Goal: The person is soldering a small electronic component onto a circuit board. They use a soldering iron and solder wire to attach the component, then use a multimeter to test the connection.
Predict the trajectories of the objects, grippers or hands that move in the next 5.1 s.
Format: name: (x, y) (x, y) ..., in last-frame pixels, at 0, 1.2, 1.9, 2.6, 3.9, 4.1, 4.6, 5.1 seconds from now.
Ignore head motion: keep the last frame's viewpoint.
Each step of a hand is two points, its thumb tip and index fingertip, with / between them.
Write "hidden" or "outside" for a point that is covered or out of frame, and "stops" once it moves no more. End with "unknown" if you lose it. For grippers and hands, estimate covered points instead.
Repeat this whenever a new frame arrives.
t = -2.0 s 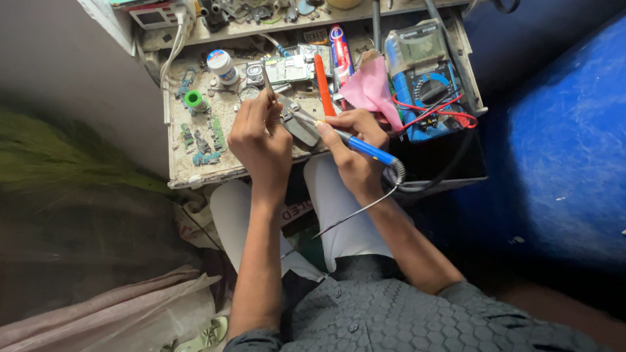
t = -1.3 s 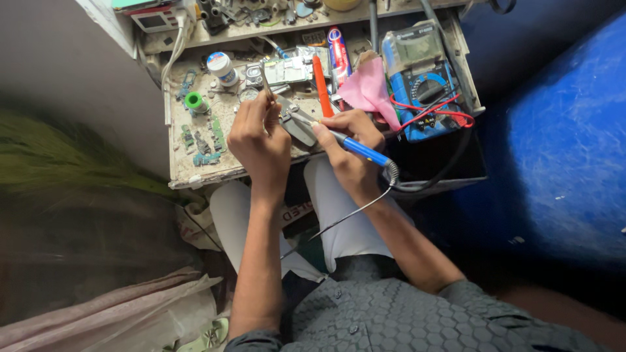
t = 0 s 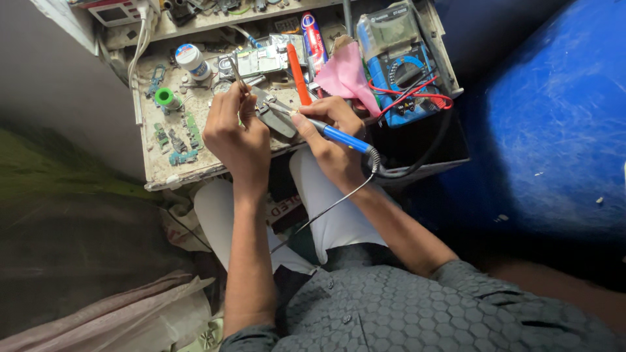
metal tweezers: (239, 77) (253, 86) (237, 78) stops

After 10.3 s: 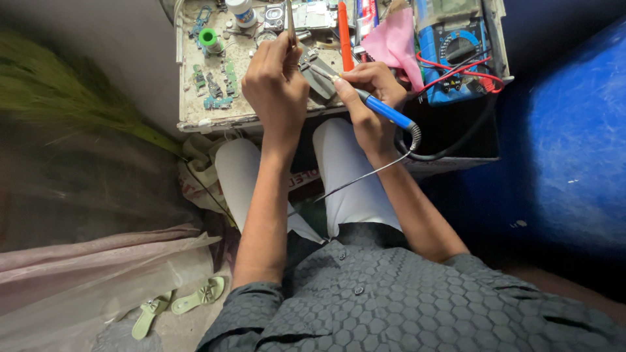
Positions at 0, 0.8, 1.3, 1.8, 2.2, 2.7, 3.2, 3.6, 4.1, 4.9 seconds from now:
blue soldering iron: (370, 102) (383, 57) (384, 61) (375, 61) (377, 63) (377, 62) (377, 60) (379, 60) (375, 63) (381, 62)
right hand: (340, 82)/(346, 80) (354, 36)/(365, 26) (371, 49)/(359, 58) (359, 47)/(352, 57) (362, 47)/(356, 56) stops

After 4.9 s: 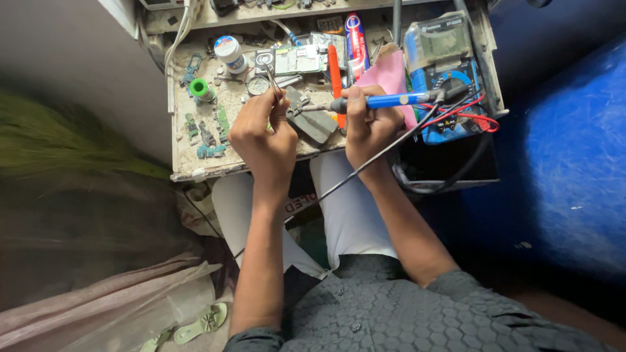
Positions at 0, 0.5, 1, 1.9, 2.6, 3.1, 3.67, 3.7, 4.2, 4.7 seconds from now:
blue soldering iron: (370, 102) (371, 101) (369, 99) (370, 102) (367, 99) (352, 90) (367, 88) (366, 91) (370, 100) (370, 105)
right hand: (353, 89)/(345, 98) (354, 91)/(346, 99) (355, 88)/(347, 96) (354, 89)/(348, 97) (352, 86)/(349, 94) (327, 81)/(335, 89) (331, 87)/(335, 93) (331, 89)/(335, 94) (340, 89)/(341, 97) (343, 93)/(345, 101)

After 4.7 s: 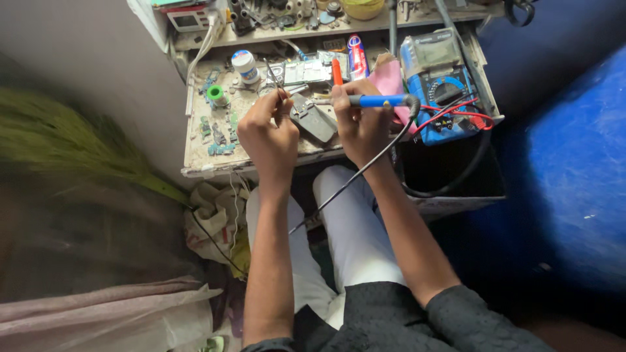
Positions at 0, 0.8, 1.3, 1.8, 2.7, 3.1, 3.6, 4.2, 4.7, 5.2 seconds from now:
blue soldering iron: (361, 101) (361, 104) (360, 110) (362, 111) (363, 111) (359, 113) (357, 111) stops

